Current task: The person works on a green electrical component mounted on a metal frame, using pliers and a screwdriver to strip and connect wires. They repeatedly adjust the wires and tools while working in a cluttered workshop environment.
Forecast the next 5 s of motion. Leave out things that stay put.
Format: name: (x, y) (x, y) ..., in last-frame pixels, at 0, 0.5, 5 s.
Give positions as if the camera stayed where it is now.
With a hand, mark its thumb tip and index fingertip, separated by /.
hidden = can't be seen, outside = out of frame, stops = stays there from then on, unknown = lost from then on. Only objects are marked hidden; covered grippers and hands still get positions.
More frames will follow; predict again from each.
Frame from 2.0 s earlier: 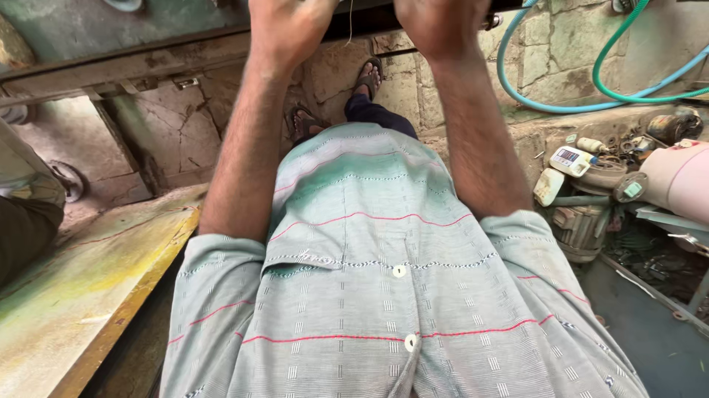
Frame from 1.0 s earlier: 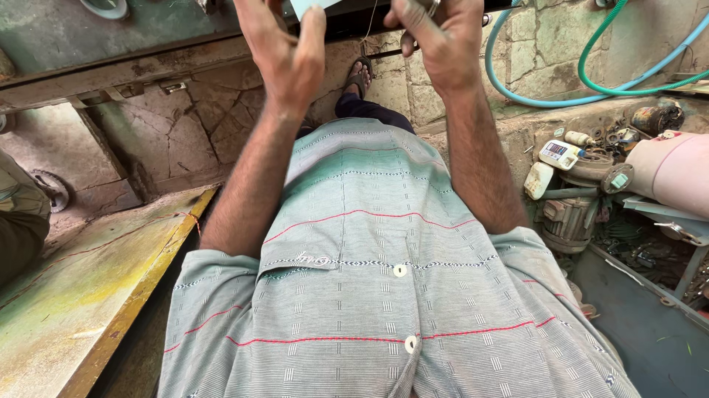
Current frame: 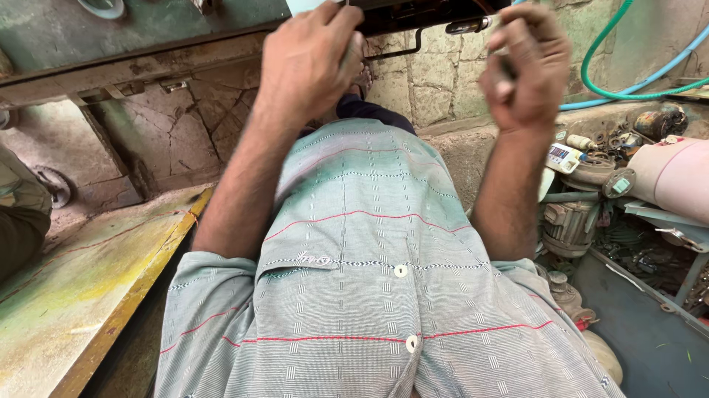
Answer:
left hand: (356, 32)/(349, 18) outside/(366, 6) unknown
right hand: (509, 26)/(505, 18) (546, 20)/(545, 16) unknown

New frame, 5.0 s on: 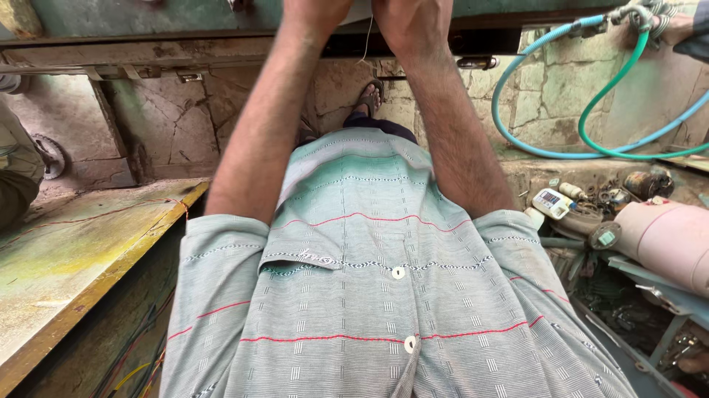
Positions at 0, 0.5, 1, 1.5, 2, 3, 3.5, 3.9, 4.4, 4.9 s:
white binding thread: hidden hidden (366, 43) (367, 20) outside hidden hidden (343, 18) (346, 3) (340, 24)

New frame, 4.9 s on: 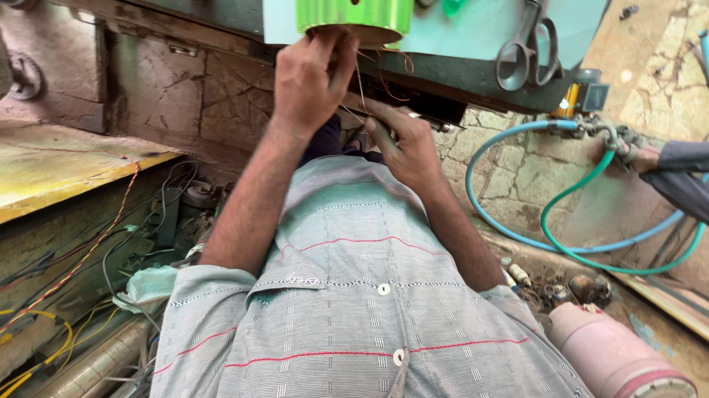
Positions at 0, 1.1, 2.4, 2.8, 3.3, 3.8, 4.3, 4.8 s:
white binding thread: (360, 88) (386, 82) (380, 114) (391, 65) (416, 107) (394, 59) (393, 58) (392, 66)
green ribbed motor housing: (354, 18) outside (369, 5) (381, 25) hidden hidden hidden hidden
left hand: (353, 39)/(347, 38) (367, 53)/(362, 47) (373, 7)/(364, 30) (375, 26)/(379, 34) (366, 67)/(380, 47) (353, 67)/(380, 40) (384, 35)/(387, 8) (384, 28)/(383, 9)
right hand: (368, 125)/(365, 103) (387, 99)/(392, 72) (393, 72)/(384, 96) (404, 83)/(381, 85) (388, 136)/(383, 108) (411, 75)/(410, 94) (402, 79)/(398, 95) (395, 78)/(392, 95)

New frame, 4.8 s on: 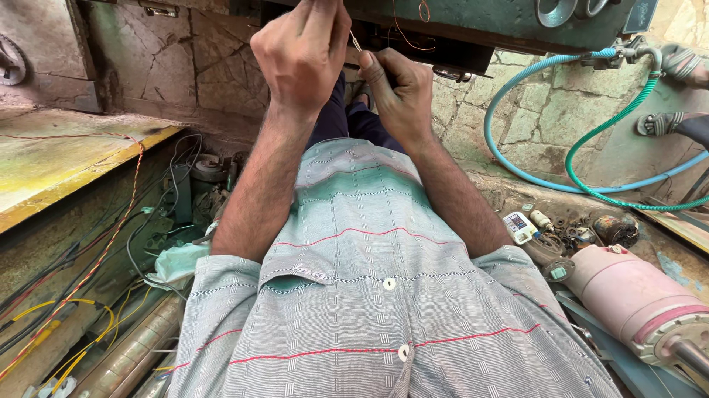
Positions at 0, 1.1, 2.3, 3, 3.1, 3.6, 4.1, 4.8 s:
large metal scissors: (571, 9) (571, 9) (571, 9) (571, 9) (571, 9) (560, 14) (552, 19) (510, 128)
white binding thread: (356, 42) (361, 54) (368, 79) (363, 66) (357, 65) (341, 22) (330, 51) hidden
left hand: outside outside/(332, 22) outside/(358, 7) (333, 24)/(334, 21) (330, 24)/(333, 22) (332, 26)/(349, 32) (309, 40)/(332, 42) (277, 49)/(283, 52)
right hand: (363, 55)/(364, 73) (368, 68)/(366, 86) (378, 83)/(374, 101) (362, 141)/(351, 122) (360, 154)/(351, 116) (528, 47)/(542, 30) (555, 28)/(579, 15) (426, 207)/(431, 173)

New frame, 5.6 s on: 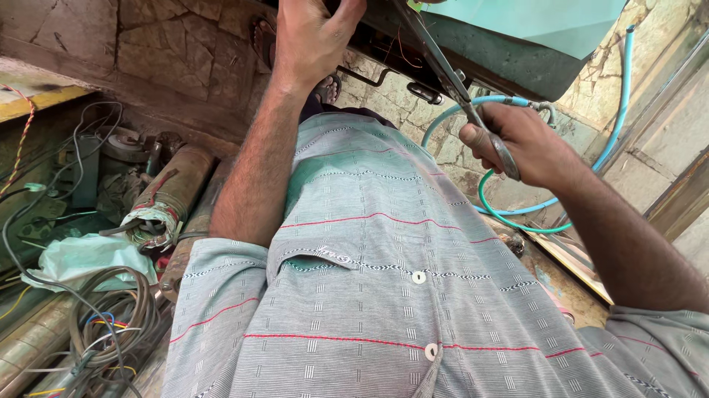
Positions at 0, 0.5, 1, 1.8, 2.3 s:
large metal scissors: (456, 88) (462, 79) (471, 78) (467, 78) (574, 90)
left hand: outside/(354, 4) outside/(351, 9) outside/(354, 16) outside/(355, 4) (260, 60)/(270, 63)
right hand: (462, 128)/(481, 148) (459, 112)/(484, 129) (463, 119)/(497, 130) (472, 132)/(501, 131) (545, 135)/(550, 146)

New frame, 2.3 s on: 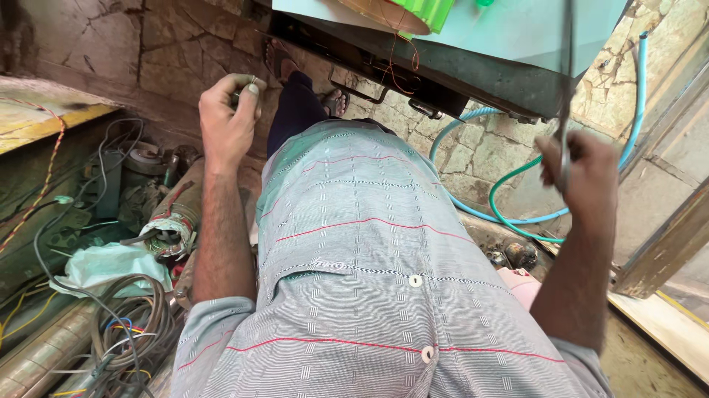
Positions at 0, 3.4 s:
white binding thread: (246, 93) (237, 32)
left hand: (256, 81)/(265, 83) (265, 25)/(276, 29)
right hand: (540, 144)/(546, 155) outside/(519, 13)

